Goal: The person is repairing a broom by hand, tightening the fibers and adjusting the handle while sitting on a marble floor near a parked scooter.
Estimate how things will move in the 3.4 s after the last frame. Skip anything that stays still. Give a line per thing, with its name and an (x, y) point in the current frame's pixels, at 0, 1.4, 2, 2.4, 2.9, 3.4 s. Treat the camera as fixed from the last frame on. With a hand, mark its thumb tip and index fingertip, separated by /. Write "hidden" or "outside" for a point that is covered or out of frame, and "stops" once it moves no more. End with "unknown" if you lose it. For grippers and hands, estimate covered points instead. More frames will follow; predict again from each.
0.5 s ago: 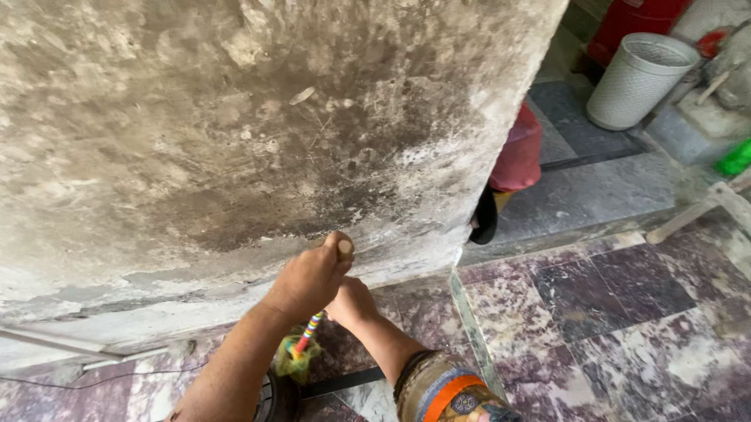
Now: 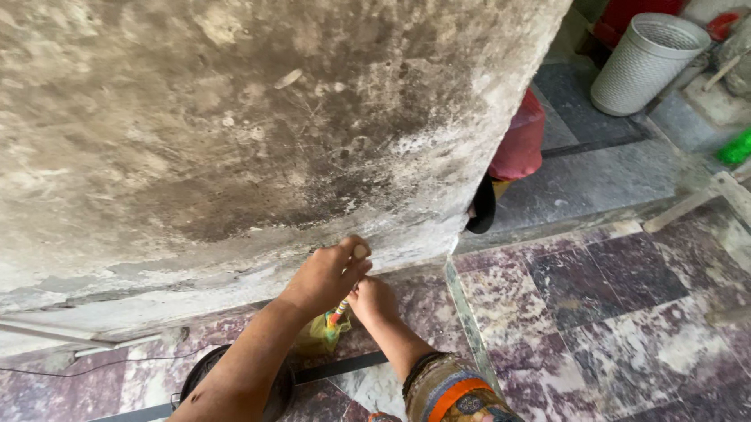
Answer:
broom with striped handle and yellow-green fibers: (338, 312) (319, 294) (405, 306) (470, 315) (399, 298) (385, 289)
left hand: (367, 263)/(359, 252) (386, 245)/(387, 231) (439, 280)/(445, 276) (489, 326)/(494, 315) (417, 310)/(420, 298) (367, 298)/(380, 295)
right hand: (346, 289)/(354, 290) (345, 275)/(358, 278) (407, 293)/(416, 297) (447, 311)/(452, 319) (395, 288)/(402, 282) (381, 293)/(388, 294)

